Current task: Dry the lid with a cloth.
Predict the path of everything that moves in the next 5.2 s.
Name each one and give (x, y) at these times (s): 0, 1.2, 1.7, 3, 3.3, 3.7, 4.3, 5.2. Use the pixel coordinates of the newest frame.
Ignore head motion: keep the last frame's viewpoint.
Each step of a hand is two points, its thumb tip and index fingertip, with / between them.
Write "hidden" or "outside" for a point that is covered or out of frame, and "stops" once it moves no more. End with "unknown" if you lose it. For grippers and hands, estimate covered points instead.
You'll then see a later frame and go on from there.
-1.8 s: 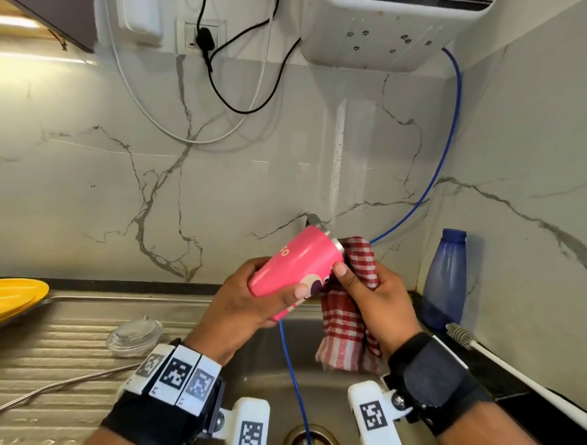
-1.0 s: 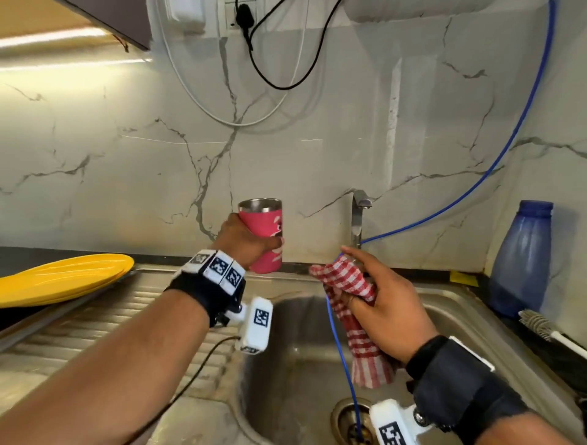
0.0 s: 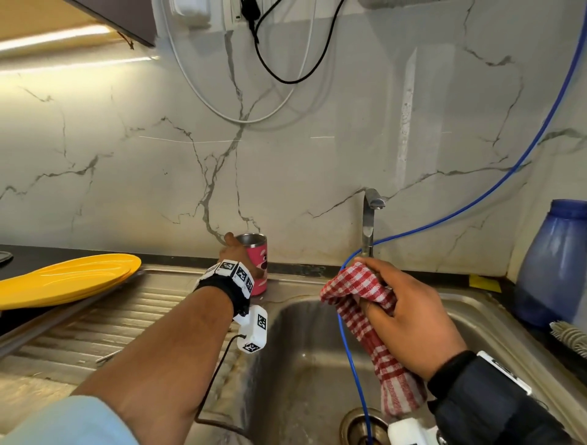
red and white checked cloth: (369, 334) (362, 339) (393, 316) (407, 317) (407, 320) (400, 313) (397, 312) (392, 310)
clear round plastic lid: hidden (219, 294) (313, 272) (377, 273) (375, 281) (361, 268) (356, 265) (350, 265)
left hand: (265, 275)/(232, 240) (229, 307)/(217, 279) (303, 259)/(323, 264) (376, 260)/(376, 244) (392, 316)/(377, 237) (378, 267)/(366, 247) (390, 285)/(362, 240) (371, 262)/(365, 253)
right hand: (360, 296)/(358, 255) (354, 301)/(351, 262) (393, 273)/(390, 264) (384, 277)/(373, 274) (389, 264)/(374, 275) (386, 273)/(369, 271) (390, 256)/(365, 271) (377, 265)/(357, 264)

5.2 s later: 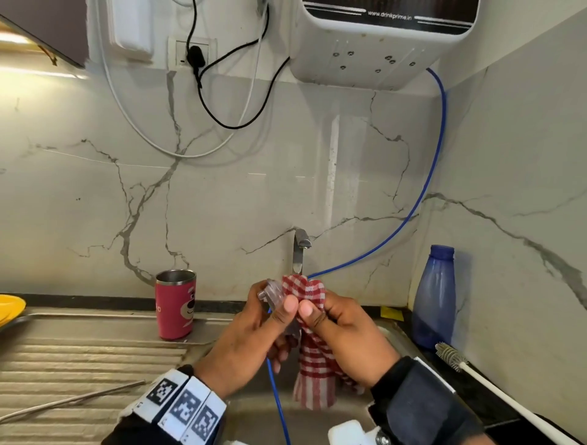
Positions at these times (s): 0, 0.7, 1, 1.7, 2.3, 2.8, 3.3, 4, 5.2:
red and white checked cloth: (314, 343) (327, 345) (310, 334) (282, 332) (276, 340) (291, 362) (284, 340) (306, 367) (293, 319)
clear round plastic lid: (277, 303) (293, 303) (284, 311) (255, 320) (264, 315) (262, 306) (257, 327) (283, 310) (272, 322)
left hand: (296, 299)/(292, 290) (320, 335)/(296, 264) (278, 270)/(302, 301) (260, 277)/(290, 324) (265, 274)/(270, 316) (247, 265)/(275, 290) (265, 288)/(285, 345) (262, 271)/(285, 281) (267, 279)/(298, 288)
right hand: (302, 301)/(285, 301) (316, 289)/(299, 300) (297, 315)/(288, 313) (293, 331)/(267, 325) (275, 355)/(256, 343) (284, 346)/(268, 341) (279, 343)/(257, 314) (287, 314)/(280, 309) (275, 324)/(274, 278)

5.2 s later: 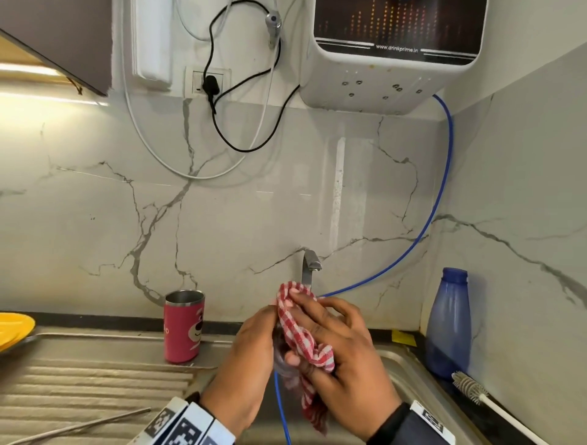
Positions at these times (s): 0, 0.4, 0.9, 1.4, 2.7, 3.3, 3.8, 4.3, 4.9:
red and white checked cloth: (307, 347) (308, 364) (318, 367) (315, 351) (329, 363) (327, 359) (332, 379) (343, 355) (329, 377)
clear round plastic lid: (284, 349) (278, 316) (283, 321) (290, 325) (302, 330) (298, 334) (300, 314) (299, 323) (277, 299)
left hand: (279, 303)/(311, 313) (253, 284)/(282, 290) (264, 287)/(298, 297) (273, 293)/(303, 296) (293, 300)/(310, 316) (288, 303)/(307, 321) (279, 285)/(296, 298) (285, 304)/(302, 323) (255, 285)/(275, 282)
right hand: (289, 352)/(287, 303) (306, 343)/(304, 300) (312, 337)/(311, 301) (304, 345)/(292, 298) (330, 335)/(313, 294) (320, 339)/(310, 306) (325, 329)/(315, 320) (343, 304)/(341, 296) (313, 338)/(306, 325)

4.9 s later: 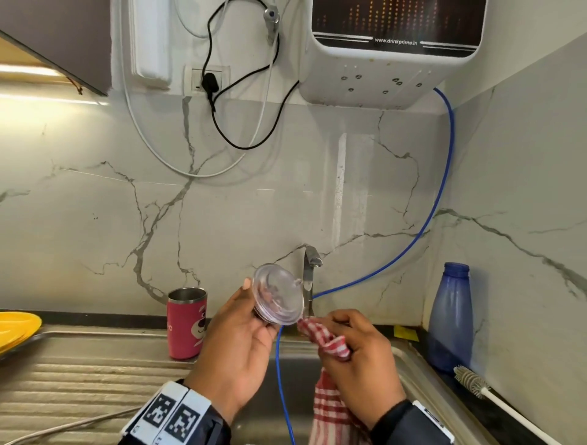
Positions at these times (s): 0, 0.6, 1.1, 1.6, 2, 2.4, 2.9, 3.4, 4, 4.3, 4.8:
red and white checked cloth: (330, 372) (333, 371) (326, 378) (328, 383) (325, 387) (345, 379) (335, 374) (337, 378) (346, 380) (334, 381) (339, 385)
clear round plastic lid: (278, 295) (299, 334) (292, 321) (289, 318) (288, 328) (309, 327) (305, 332) (300, 330) (313, 330) (303, 343) (304, 332)
left hand: (256, 281)/(275, 278) (291, 306)/(296, 332) (288, 295)/(295, 296) (299, 304)/(295, 283) (278, 294)/(305, 314) (334, 359)/(315, 283) (298, 308)/(319, 327) (329, 338)/(307, 296) (342, 350)/(319, 284) (304, 304)/(313, 321) (329, 355)/(317, 290)
right hand: (314, 333)/(307, 320) (311, 325)/(302, 304) (312, 328)/(300, 315) (315, 315)/(301, 311) (301, 343)/(297, 327) (334, 308)/(319, 322) (321, 319)/(308, 324) (330, 307)/(304, 325) (335, 309)/(315, 322) (317, 321)/(310, 344) (327, 315)/(311, 328)

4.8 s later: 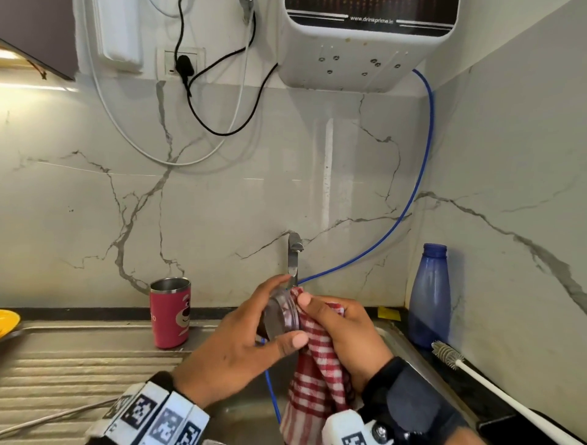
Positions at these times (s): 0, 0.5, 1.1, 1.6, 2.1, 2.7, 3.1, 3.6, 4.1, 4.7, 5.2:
red and white checked cloth: (316, 363) (307, 368) (313, 358) (311, 368) (310, 358) (284, 376) (306, 367) (298, 346) (287, 345) (303, 355) (300, 355)
clear round plastic lid: (282, 315) (276, 325) (256, 317) (277, 330) (266, 327) (261, 321) (252, 285) (267, 327) (262, 336) (271, 331) (270, 332)
left hand: (305, 335)/(294, 273) (269, 286)/(302, 318) (238, 277)/(279, 322) (273, 289)/(289, 326) (257, 284)/(283, 337) (254, 278)/(269, 314) (269, 311)/(249, 260) (261, 287)/(282, 333) (261, 294)/(279, 349) (265, 294)/(283, 329) (265, 291)/(289, 329)
right hand: (304, 297)/(289, 311) (284, 322)/(279, 325) (286, 323)/(285, 299) (288, 318)/(288, 311) (282, 326)/(288, 303) (274, 363)/(258, 306) (272, 331)/(260, 330) (293, 350)/(267, 312) (284, 350)/(264, 320) (284, 308)/(282, 286) (287, 311)/(290, 287)

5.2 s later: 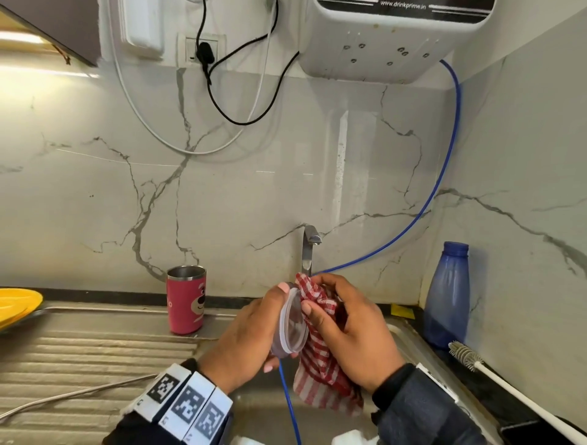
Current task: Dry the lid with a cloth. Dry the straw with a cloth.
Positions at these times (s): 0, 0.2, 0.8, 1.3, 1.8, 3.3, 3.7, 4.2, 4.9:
red and white checked cloth: (319, 347) (314, 367) (324, 356) (333, 351) (333, 356) (326, 374) (325, 371) (327, 377) (327, 378)
clear round plastic lid: (291, 323) (290, 310) (290, 311) (296, 311) (284, 305) (144, 327) (148, 329) (139, 353) (138, 353)
bent metal straw: (77, 389) (77, 389) (77, 389) (77, 389) (77, 389) (77, 389) (77, 389) (77, 389) outside
left hand: (287, 281)/(309, 321) (285, 281)/(297, 296) (316, 345)/(291, 269) (323, 349)/(305, 280) (314, 338)/(287, 273) (173, 346)/(147, 325) (172, 352)/(145, 326) (138, 370)/(113, 331) (111, 384)/(110, 376)
right hand: (307, 303)/(310, 279) (297, 314)/(298, 327) (300, 319)/(302, 290) (312, 311)/(309, 287) (308, 319)/(306, 293) (294, 344)/(295, 317) stops

